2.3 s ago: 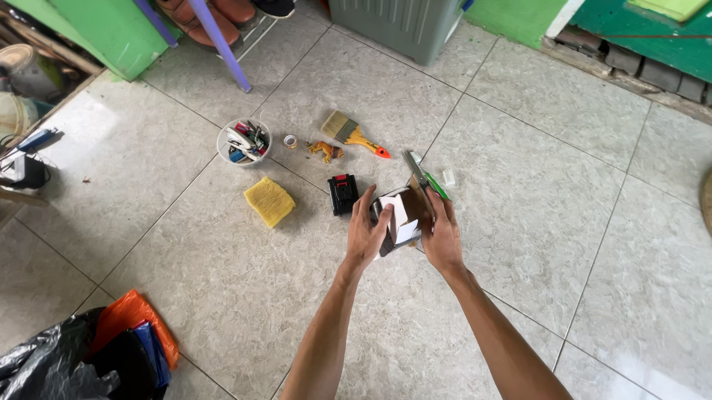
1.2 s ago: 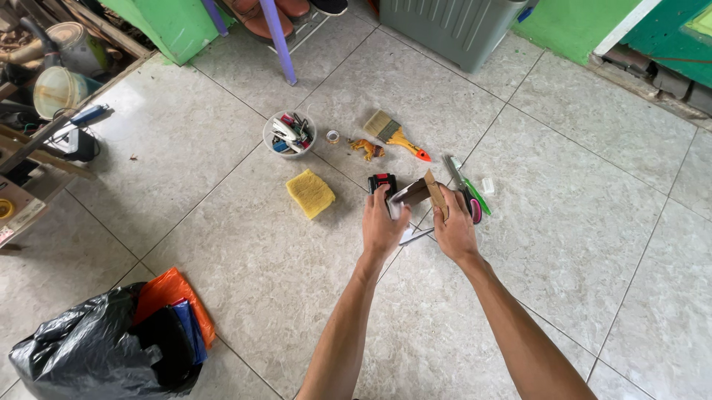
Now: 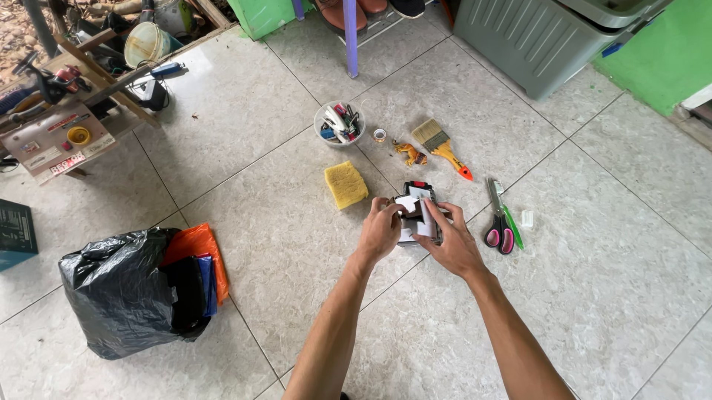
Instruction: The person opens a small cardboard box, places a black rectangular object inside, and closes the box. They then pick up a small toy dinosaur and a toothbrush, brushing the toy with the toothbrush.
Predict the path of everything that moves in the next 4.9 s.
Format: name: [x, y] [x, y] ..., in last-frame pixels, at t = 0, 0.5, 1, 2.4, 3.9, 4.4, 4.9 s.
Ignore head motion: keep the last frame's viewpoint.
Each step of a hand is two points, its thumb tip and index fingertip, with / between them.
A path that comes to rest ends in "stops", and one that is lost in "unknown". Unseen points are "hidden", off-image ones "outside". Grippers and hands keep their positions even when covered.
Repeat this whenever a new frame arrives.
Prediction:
small black and white cardboard box: [415, 218] [417, 217] [405, 224] [420, 229] [419, 233] stops
left hand: [397, 218]/[405, 210] [410, 223]/[394, 189] [384, 231]/[378, 204] [405, 223]/[406, 224] [408, 243]/[413, 234] [412, 241]/[412, 217] [413, 232]/[406, 209]
right hand: [413, 239]/[428, 199] [415, 223]/[430, 205] [425, 222]/[418, 197] [412, 253]/[419, 226] [423, 242]/[420, 225] [428, 243]/[422, 224] [433, 227]/[432, 225]

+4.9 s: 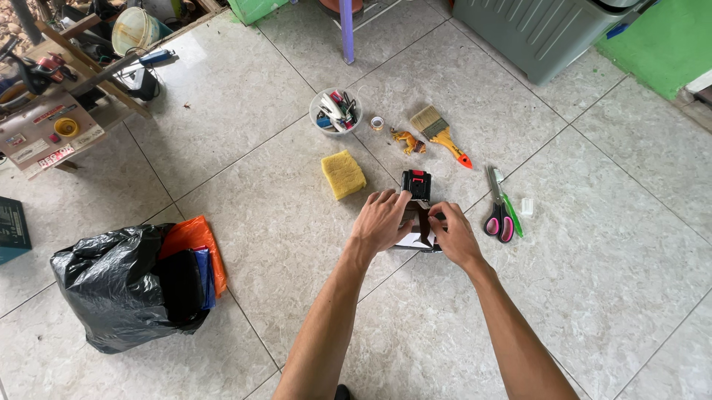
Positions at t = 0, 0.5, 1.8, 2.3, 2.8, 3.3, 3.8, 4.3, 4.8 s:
small black and white cardboard box: [416, 227] [414, 228] [407, 226] [393, 221] [372, 202] [350, 194] [339, 192] [348, 190] [349, 191]
left hand: [411, 224]/[404, 200] [399, 215]/[402, 205] [406, 207]/[402, 198] [395, 213]/[389, 200] [371, 197]/[357, 192] [347, 191]/[329, 185] [336, 195]/[321, 191] [345, 192]/[328, 178] [347, 192]/[328, 177]
right hand: [431, 219]/[430, 216] [435, 215]/[437, 204] [411, 218]/[418, 209] [397, 219]/[404, 206] [379, 201]/[385, 187] [358, 212]/[355, 166] [350, 206]/[345, 161] [360, 200]/[359, 158] [361, 200]/[358, 163]

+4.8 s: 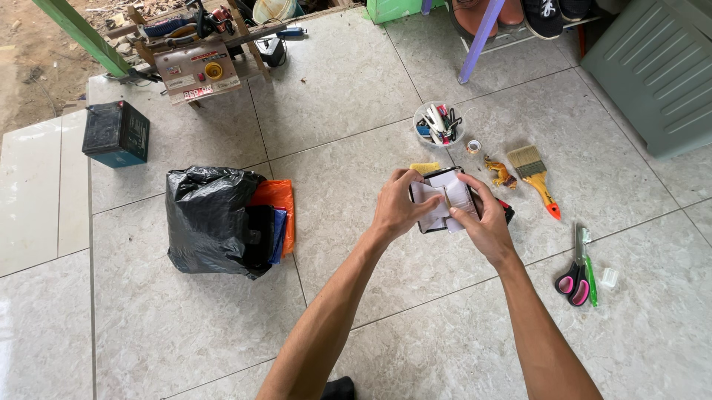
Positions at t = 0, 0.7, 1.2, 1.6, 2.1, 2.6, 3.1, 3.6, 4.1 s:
small black and white cardboard box: [441, 200] [426, 200] [412, 202] [408, 200] [407, 213] [417, 209] [417, 212] [413, 215] [406, 240]
left hand: [439, 201]/[423, 182] [409, 195]/[407, 168] [382, 190]/[386, 176] [393, 190]/[381, 167] [398, 183]/[395, 183] [422, 223]/[405, 183] [392, 212]/[404, 188] [389, 212]/[399, 190] [384, 219]/[394, 212]
right hand: [452, 212]/[459, 177] [463, 200]/[459, 178] [448, 203]/[444, 173] [439, 197]/[448, 163] [411, 196]/[425, 175] [426, 171]/[431, 172] [435, 172]/[442, 174] [427, 189]/[429, 176] [421, 217]/[413, 207]

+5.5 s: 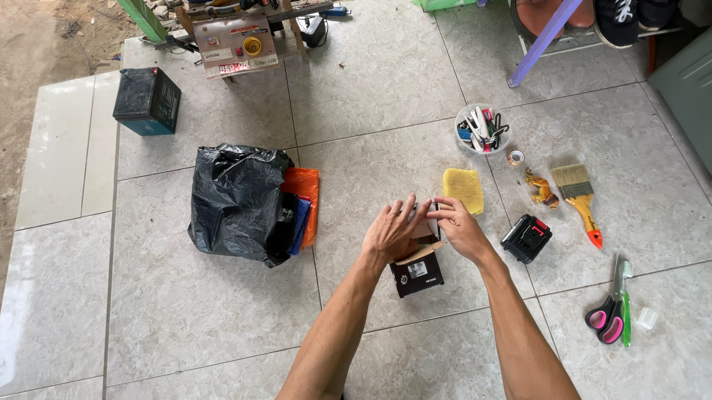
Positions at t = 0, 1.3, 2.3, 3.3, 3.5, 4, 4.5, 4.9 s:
small black and white cardboard box: [417, 253] [421, 252] [421, 257] [421, 179] [416, 183] [388, 175] [380, 168] [388, 162]
left hand: [418, 245]/[427, 199] [413, 229]/[421, 205] [413, 219]/[418, 205] [425, 210]/[426, 164] [416, 214]/[420, 162] [394, 213]/[370, 140] [389, 206]/[358, 139] [393, 197]/[372, 149]
right hand: [442, 219]/[427, 217] [429, 230]/[431, 242] [428, 231]/[429, 242] [439, 175]/[437, 181] [435, 170]/[437, 179] [411, 154]/[416, 163] [409, 148]/[405, 157] [411, 160]/[407, 155]

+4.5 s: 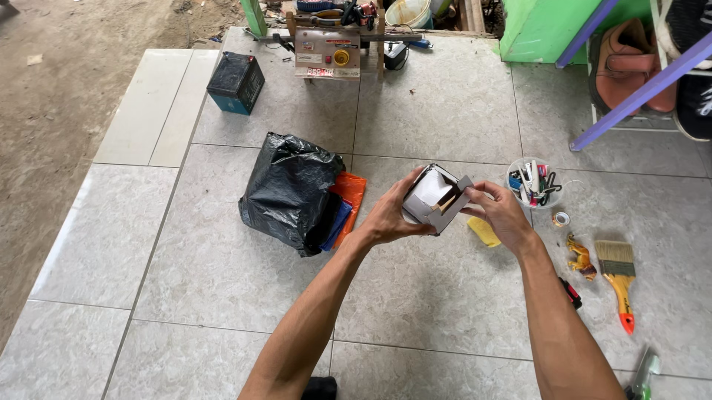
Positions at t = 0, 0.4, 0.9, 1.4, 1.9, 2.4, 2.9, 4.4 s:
small black and white cardboard box: [435, 199] [444, 195] [445, 191] [450, 185] [446, 178] [446, 176] [441, 180] [441, 187]
left hand: [435, 237]/[421, 167] [440, 229]/[433, 179] [441, 211]/[426, 180] [442, 198]/[427, 177] [440, 187]/[425, 164] [446, 190]/[430, 158] [430, 189]/[422, 174] [428, 178]/[423, 179]
right hand: [469, 188]/[461, 195] [468, 199]/[463, 194] [468, 192]/[464, 189] [474, 186]/[472, 185] [461, 187]/[462, 183] [463, 187]/[460, 181] [463, 192]/[459, 184] [434, 206]/[439, 196]

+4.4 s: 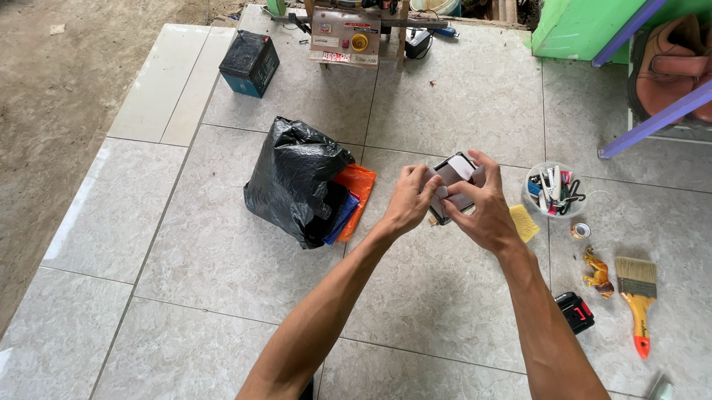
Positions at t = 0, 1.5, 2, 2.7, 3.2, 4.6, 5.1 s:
small black and white cardboard box: [452, 188] [442, 186] [445, 224] [457, 210] [462, 179] [461, 195] [466, 199]
left hand: [439, 177]/[434, 178] [434, 195]/[419, 175] [440, 221]/[430, 202] [456, 204]/[457, 172] [459, 221]/[442, 159] [452, 208]/[455, 200] [462, 211]/[462, 204]
right hand: [442, 206]/[448, 197] [471, 192]/[468, 184] [468, 232]/[454, 210] [475, 226]/[471, 212] [477, 202]/[479, 188] [479, 209]/[471, 210] [477, 209]/[475, 213]

